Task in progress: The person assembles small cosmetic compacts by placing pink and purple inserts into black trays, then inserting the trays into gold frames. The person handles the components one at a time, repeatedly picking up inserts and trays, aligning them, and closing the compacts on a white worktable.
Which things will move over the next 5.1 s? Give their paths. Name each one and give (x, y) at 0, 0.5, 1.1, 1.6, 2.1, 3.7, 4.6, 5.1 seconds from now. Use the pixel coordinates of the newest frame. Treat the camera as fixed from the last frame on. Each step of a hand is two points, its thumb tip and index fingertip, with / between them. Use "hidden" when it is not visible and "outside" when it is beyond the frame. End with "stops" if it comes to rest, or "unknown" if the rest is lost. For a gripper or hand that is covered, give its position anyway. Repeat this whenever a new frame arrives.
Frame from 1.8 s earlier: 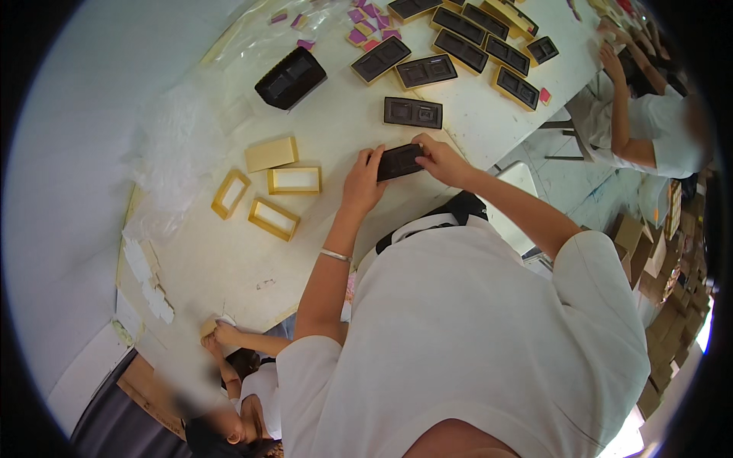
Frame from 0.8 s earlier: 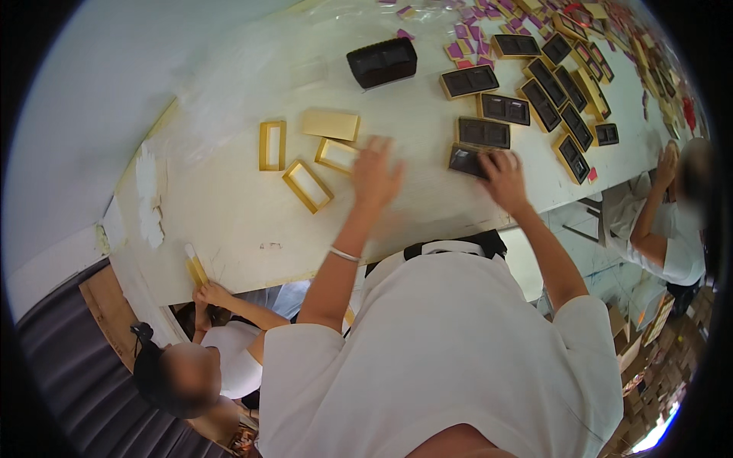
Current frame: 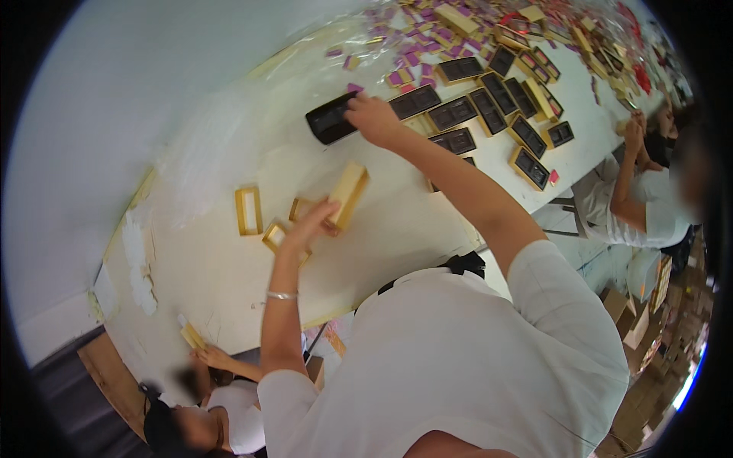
gold box frame: (347, 196) (399, 217) (410, 225) (411, 223) (404, 227) (433, 210) stops
black plastic tray: hidden (385, 135) (404, 226) (405, 224) (399, 227) (436, 209) stops
gold box frame: (305, 212) (305, 212) (305, 212) (305, 212) (305, 212) (383, 219) stops
black plastic tray: hidden hidden hidden hidden hidden (345, 115) (380, 215) (380, 219)
left hand: (335, 201)/(335, 205) (379, 231)/(356, 208) (393, 232)/(390, 205) (397, 235)/(391, 210) (393, 239)/(385, 212) (375, 237)/(360, 208) (372, 239)/(359, 211) (374, 240)/(364, 214)
right hand: (357, 125)/(354, 120) (400, 140)/(403, 133) (417, 208)/(433, 179) (432, 219)/(441, 219) (425, 217)/(436, 224) (367, 120)/(368, 119) (399, 200)/(408, 188) (400, 214)/(407, 210)

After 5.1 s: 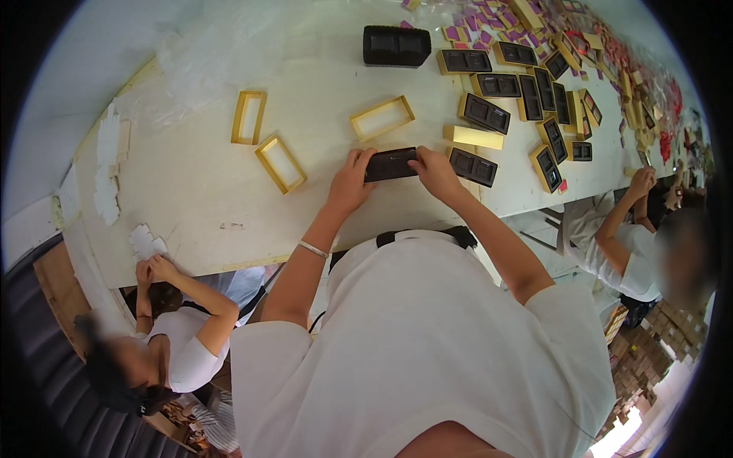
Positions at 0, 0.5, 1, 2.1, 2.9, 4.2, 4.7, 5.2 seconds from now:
gold box frame: (381, 118) (381, 118) (382, 108) (391, 130) (388, 130) (411, 124) stops
black plastic tray: hidden hidden hidden (389, 126) (387, 126) (412, 124) stops
gold box frame: (281, 164) (281, 164) (281, 164) (281, 164) (281, 164) (335, 138) (337, 140) (371, 113)
black plastic tray: hidden hidden hidden hidden hidden (332, 135) (335, 137) (370, 113)
left hand: (375, 184)/(374, 153) (374, 164)/(351, 134) (371, 133)/(353, 103) (371, 148)/(371, 111) (375, 149)/(376, 114) (330, 153)/(315, 126) (331, 157)/(314, 129) (376, 142)/(347, 105)
right hand: (410, 165)/(419, 164) (472, 147)/(472, 128) (468, 147)/(474, 130) (397, 115)/(408, 108) (405, 121)/(417, 119) (340, 122)/(349, 107) (354, 130)/(368, 133) (389, 63)/(397, 41)

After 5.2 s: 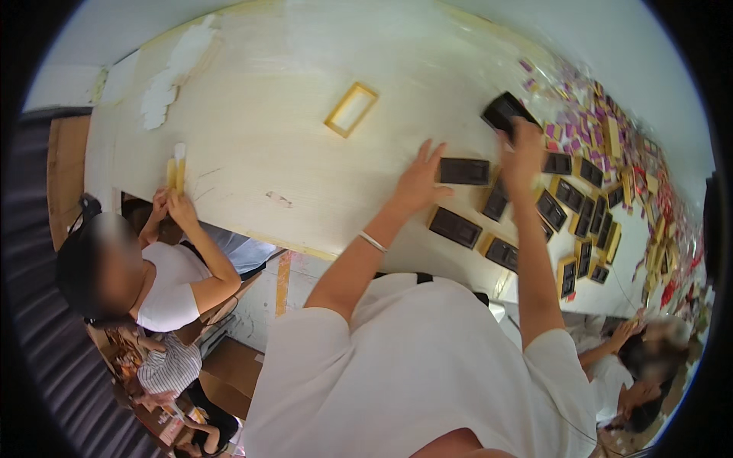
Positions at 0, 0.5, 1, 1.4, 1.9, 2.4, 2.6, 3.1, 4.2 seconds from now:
gold box frame: (463, 171) (463, 171) (463, 171) (463, 171) (463, 171) (463, 171) (463, 171) (478, 170) (533, 186)
black plastic tray: (464, 171) (464, 171) (464, 171) (464, 171) (464, 171) (464, 171) (464, 171) (479, 169) (531, 188)
gold box frame: (350, 109) (377, 122) (403, 155) (420, 171) (415, 161) (404, 166) (400, 171) (458, 218) (458, 218)
black plastic tray: (512, 114) (517, 121) (420, 163) (424, 168) (415, 159) (404, 163) (401, 167) (457, 220) (457, 220)
left hand: (451, 192)/(443, 147) (365, 143)/(356, 123) (394, 170)/(388, 138) (398, 180)/(396, 143) (401, 177)/(399, 146) (393, 183)/(390, 147) (392, 185)/(387, 148) (411, 185)/(403, 149) (527, 130)/(526, 111)
right hand: (499, 133)/(515, 119) (534, 145)/(539, 141) (439, 159)/(437, 153) (439, 161)/(443, 160) (439, 157)/(448, 163) (426, 149)/(431, 148) (421, 154)/(425, 156) (452, 169)/(465, 152) (543, 128)/(544, 118)

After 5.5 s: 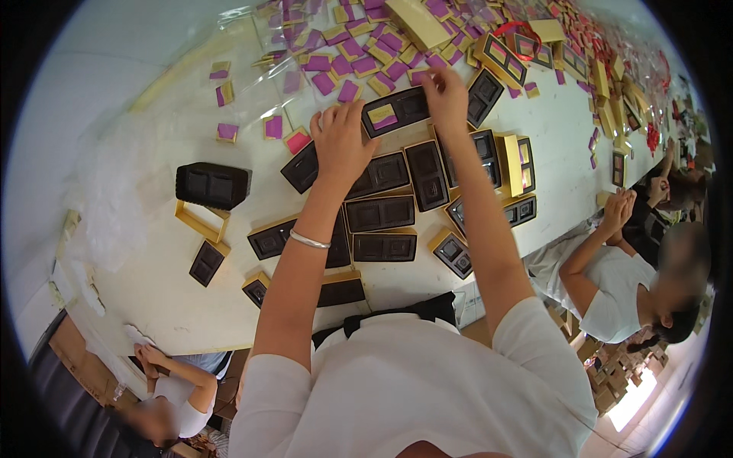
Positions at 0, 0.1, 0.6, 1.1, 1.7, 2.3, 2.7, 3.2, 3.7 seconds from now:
purple and gold insert: (419, 77) (424, 77) (420, 141) (397, 198) (358, 184) stops
purple and gold insert: hidden hidden hidden hidden hidden (334, 110) (374, 134) (399, 276) (381, 221)
left hand: (375, 140)/(362, 102) (376, 137)/(362, 101) (417, 149)/(414, 130) (409, 196)/(401, 185) (358, 194)/(349, 164) (334, 168)/(320, 145) (361, 163)/(348, 147) (390, 268)/(403, 262) (371, 309)/(357, 312)
right hand: (420, 78)/(426, 73) (420, 77)/(424, 65) (432, 157)/(422, 145) (410, 191)/(407, 186) (370, 184)/(368, 174) (347, 110)/(334, 98) (381, 135)/(387, 108) (430, 279)/(427, 261) (389, 230)/(379, 218)

